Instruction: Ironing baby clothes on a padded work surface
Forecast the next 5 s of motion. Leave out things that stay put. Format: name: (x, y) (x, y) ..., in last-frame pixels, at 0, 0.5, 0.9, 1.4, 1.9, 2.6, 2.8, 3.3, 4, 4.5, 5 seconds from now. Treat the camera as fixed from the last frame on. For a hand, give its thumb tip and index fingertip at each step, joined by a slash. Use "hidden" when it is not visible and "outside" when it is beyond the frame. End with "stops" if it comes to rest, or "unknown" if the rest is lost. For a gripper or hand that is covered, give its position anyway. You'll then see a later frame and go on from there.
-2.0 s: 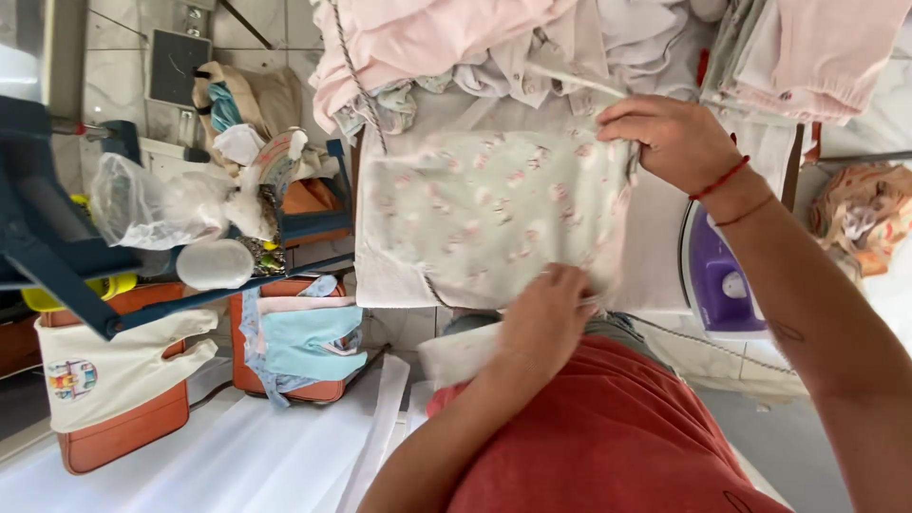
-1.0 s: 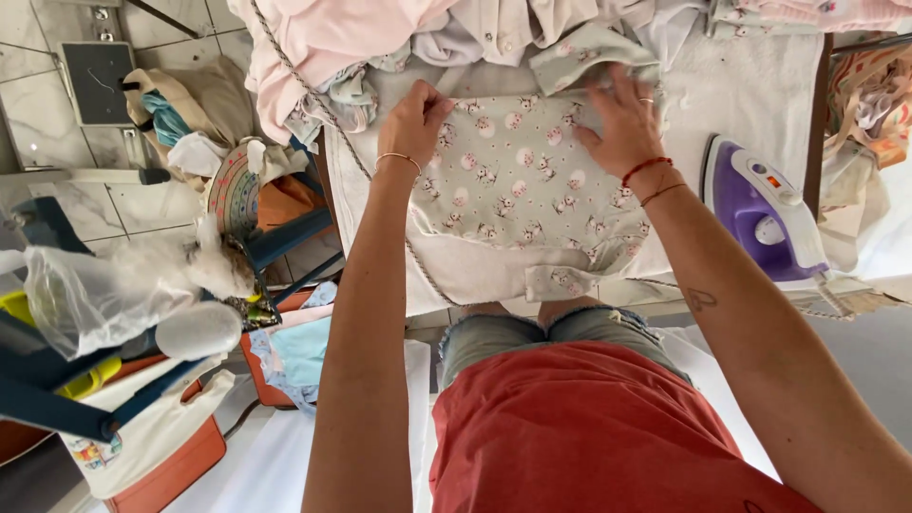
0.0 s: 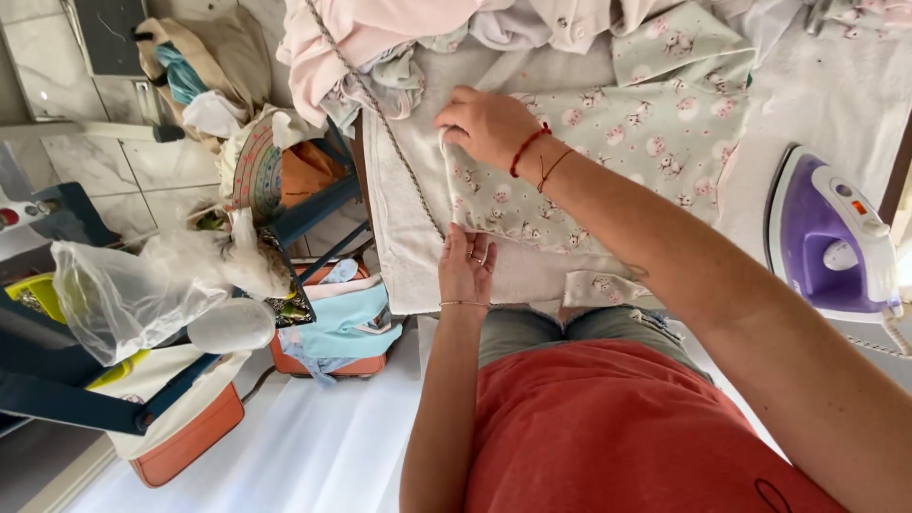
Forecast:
green printed baby bodysuit: (606, 160) (592, 165) (596, 159) (593, 165) (603, 160) (603, 160) (603, 160) (603, 160) (603, 160) (615, 158) (616, 139)
purple and white iron: (834, 239) (834, 239) (834, 239) (834, 239) (824, 226) (645, 161) (611, 222) (572, 221) (814, 211) (825, 219) (825, 219)
left hand: (452, 227)/(465, 227) (440, 243)/(457, 238) (508, 237)/(500, 226) (516, 238)/(485, 238) (521, 98)/(501, 85) (517, 91)/(499, 86) (517, 87)/(501, 82) (517, 89)/(502, 89) (553, 254)/(528, 225) (544, 240)/(538, 229) (650, 238)/(639, 213)
right hand: (444, 135)/(439, 126) (446, 115)/(457, 129) (537, 147)/(524, 138) (589, 152)/(622, 86) (838, 204)/(880, 187) (595, 176)/(607, 134) (568, 260)/(565, 220) (529, 259)/(534, 217) (853, 184)/(875, 175) (690, 256)/(695, 266) (723, 189)/(740, 190)

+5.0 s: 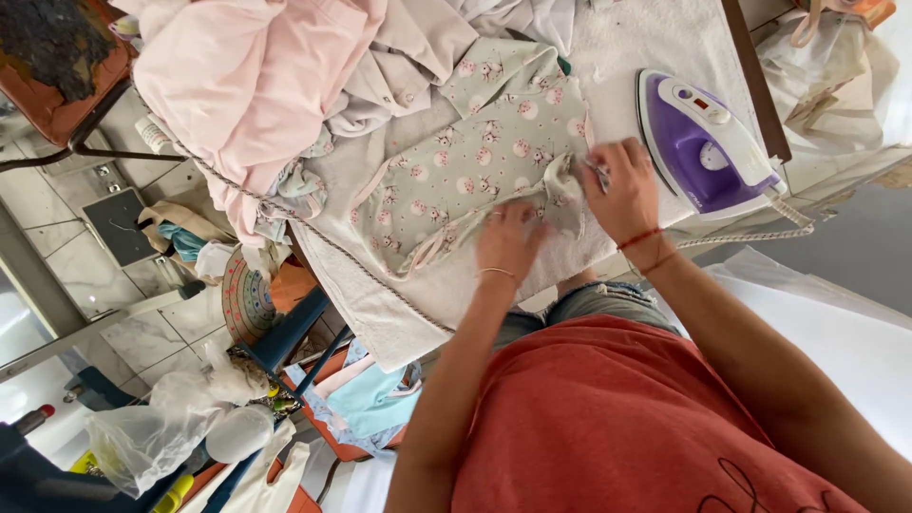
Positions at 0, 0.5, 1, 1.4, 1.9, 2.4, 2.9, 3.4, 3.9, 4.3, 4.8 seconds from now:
green printed baby bodysuit: (477, 164) (476, 155) (476, 160) (477, 145) (471, 161) (469, 167) (484, 156) (482, 183) (492, 191) (484, 190) (475, 185)
left hand: (547, 228)/(530, 211) (557, 173)/(531, 145) (535, 110)/(537, 86) (515, 173)/(520, 172) (462, 220)/(469, 225) (476, 253)/(431, 217) (400, 162)/(384, 150) (474, 207)/(473, 181) (471, 174)/(483, 174) (460, 183)/(436, 181) (486, 188)/(447, 148)
right hand: (582, 165)/(592, 161) (565, 203)/(558, 202) (561, 191)/(559, 179) (566, 180)/(566, 167) (578, 183)/(564, 174) (560, 225)/(569, 173) (493, 46)/(488, 40) (552, 142)/(547, 140) (536, 171)/(539, 144) (530, 147)/(535, 130) (494, 169)/(486, 124)

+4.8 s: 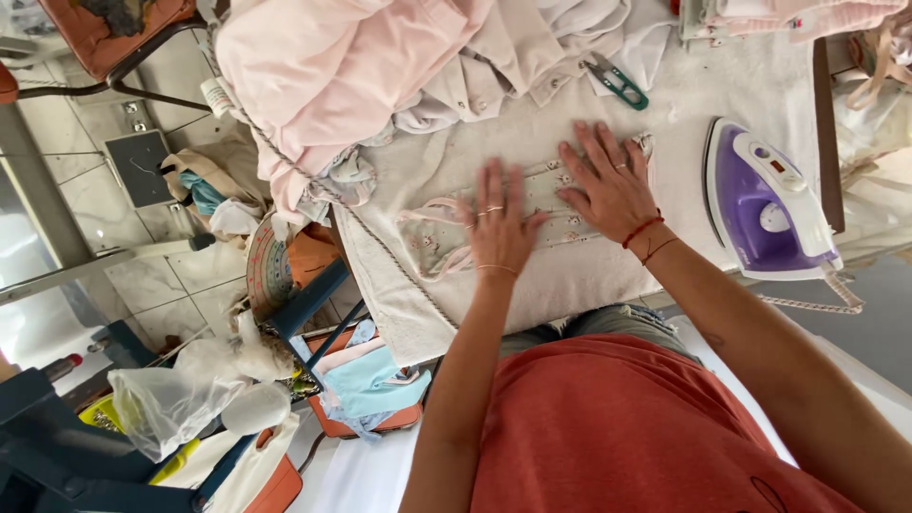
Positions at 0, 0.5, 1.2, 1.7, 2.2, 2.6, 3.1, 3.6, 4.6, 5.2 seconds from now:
green printed baby bodysuit: (539, 207) (555, 199) (607, 183) (587, 198) (585, 204) (587, 199) (755, 27) outside outside outside
green printed baby bodysuit: hidden hidden hidden hidden hidden hidden hidden (349, 178) (353, 184) (373, 276)
left hand: (549, 212)/(517, 165) (448, 243)/(429, 239) (607, 219)/(595, 173) (565, 210)/(534, 169) (536, 170)/(518, 173) (538, 170)/(509, 166) (686, 256)/(712, 211) (406, 201)/(378, 176) (376, 201)/(372, 213) (405, 317)/(391, 330)
right hand: (558, 192)/(560, 147) (499, 236)/(486, 200) (661, 182)/(688, 141) (605, 181)/(615, 142) (607, 143)/(618, 152) (603, 141)/(619, 132) (779, 132)/(775, 87) outside (507, 255)/(498, 245) (375, 89)/(294, 4)

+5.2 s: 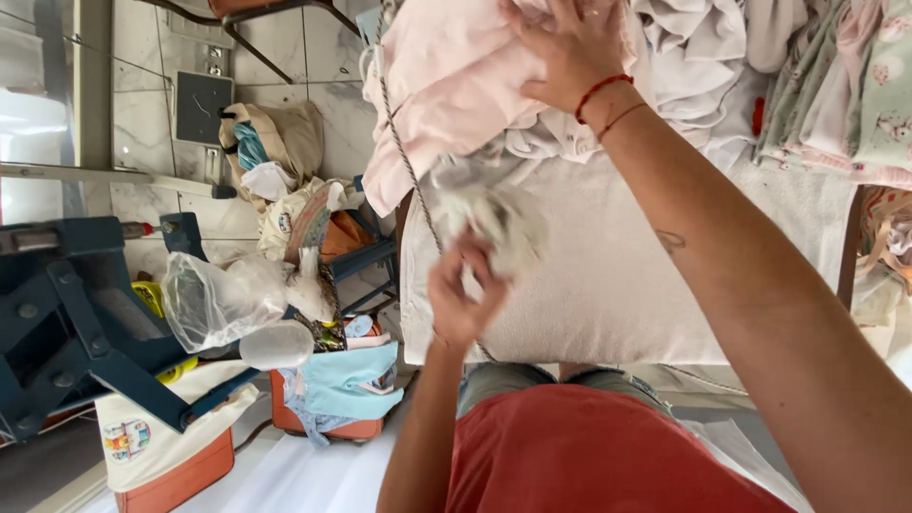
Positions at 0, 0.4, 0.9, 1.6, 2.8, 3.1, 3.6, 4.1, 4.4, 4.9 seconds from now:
green printed baby bodysuit: (492, 228) (569, 295) (560, 298) (622, 368) (580, 253) (582, 260) stops
left hand: (500, 275)/(487, 281) (527, 337)/(535, 327) (553, 316)/(547, 306) (502, 377)/(448, 375) (508, 310)/(508, 299) (554, 339)/(539, 339) (564, 363)/(555, 347) (553, 354)/(552, 351) (557, 356)/(545, 354) (539, 223)/(520, 209)
right hand: (522, 91)/(501, 2) (598, 189)/(591, 180) (577, 284)/(529, 264) (770, 399)/(814, 401) (624, 317)/(640, 295) (616, 346)/(632, 330) (593, 359)/(602, 326) (595, 357)/(603, 365) (584, 357)/(596, 348) (592, 335)/(595, 333)

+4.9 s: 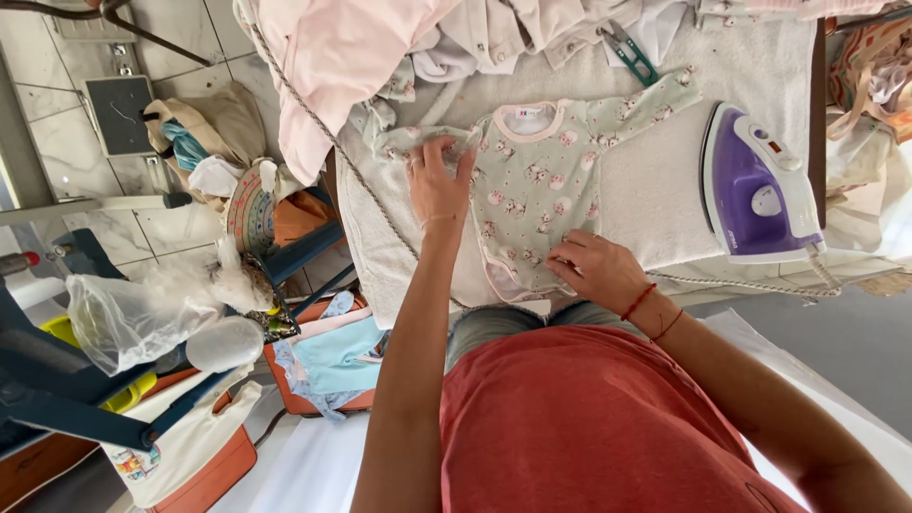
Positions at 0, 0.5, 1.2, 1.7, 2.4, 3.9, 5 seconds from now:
purple and white iron: (760, 185) (760, 185) (760, 185) (760, 185) (765, 184) (549, 225) (503, 189)
left hand: (473, 156)/(448, 144) (466, 143)/(458, 147) (666, 293)/(649, 299) (684, 251)/(682, 238) (517, 119)/(510, 125) (484, 278)/(475, 286) (441, 140)/(431, 125)
right hand: (550, 264)/(554, 260) (514, 206)/(515, 199) (651, 322)/(645, 269) (874, 240)/(885, 233) (799, 209)/(837, 172) (541, 259)/(513, 234) (484, 196)/(493, 153)

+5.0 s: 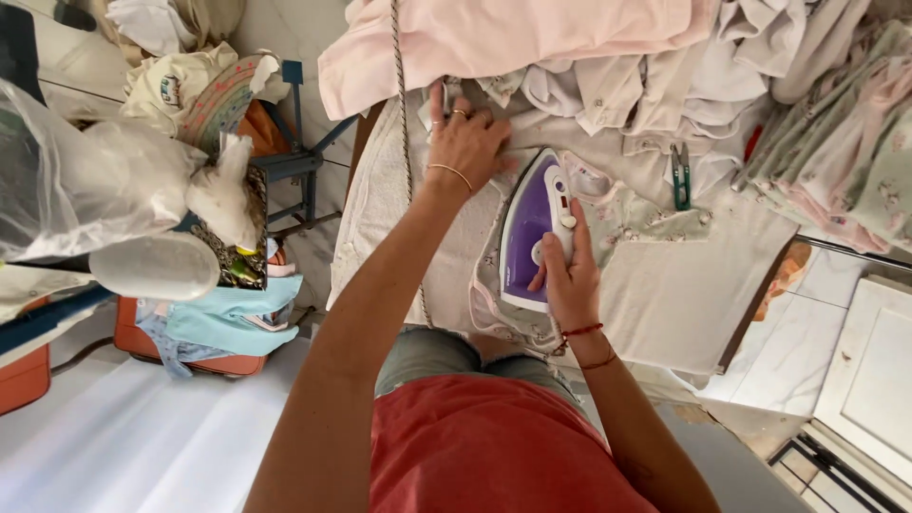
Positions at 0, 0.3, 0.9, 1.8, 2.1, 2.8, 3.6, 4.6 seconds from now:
green printed baby bodysuit: (563, 235) (563, 235) (563, 235) (563, 235) (563, 235) (563, 235) (563, 235) (515, 259)
purple and white iron: (539, 231) (533, 259) (558, 278) (582, 276) (590, 252) (581, 240) (535, 282) (736, 330)
left hand: (507, 155)/(503, 134) (494, 141)/(486, 141) (495, 142)/(485, 134) (501, 144)/(487, 139) (502, 145)/(488, 137) (500, 143)/(488, 135) (481, 183)/(496, 160) (456, 269)/(439, 259)
right hand: (551, 238)/(572, 201) (538, 268)/(557, 229) (568, 287)/(593, 256) (595, 284)/(627, 259) (610, 256)/(641, 237) (585, 254)/(604, 215) (540, 301)/(538, 257) (750, 345)/(766, 311)

